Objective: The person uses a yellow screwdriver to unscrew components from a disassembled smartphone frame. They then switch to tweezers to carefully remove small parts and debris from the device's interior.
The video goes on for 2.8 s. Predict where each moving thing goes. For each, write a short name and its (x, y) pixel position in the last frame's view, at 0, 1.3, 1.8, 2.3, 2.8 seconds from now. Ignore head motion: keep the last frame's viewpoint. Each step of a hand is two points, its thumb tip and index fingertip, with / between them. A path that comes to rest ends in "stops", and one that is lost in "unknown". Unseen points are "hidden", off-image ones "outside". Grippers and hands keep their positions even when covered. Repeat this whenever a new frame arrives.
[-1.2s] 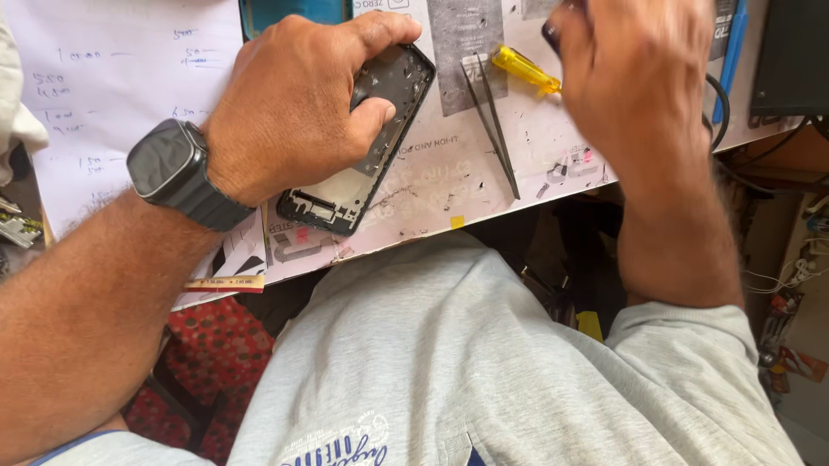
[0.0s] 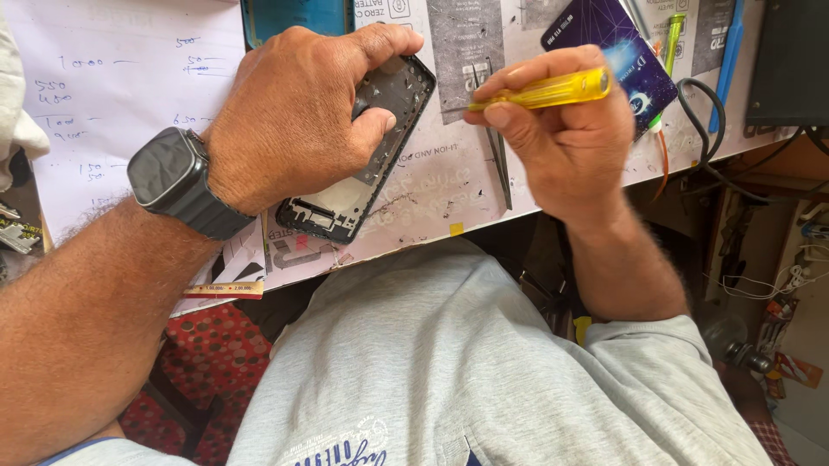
yellow screwdriver: (538, 95) (508, 111) (515, 105) (520, 93) (532, 75)
right hand: (511, 110)/(525, 87) (478, 107)/(494, 83) (481, 95)/(496, 70) (482, 89)/(501, 64) (484, 86)/(507, 58)

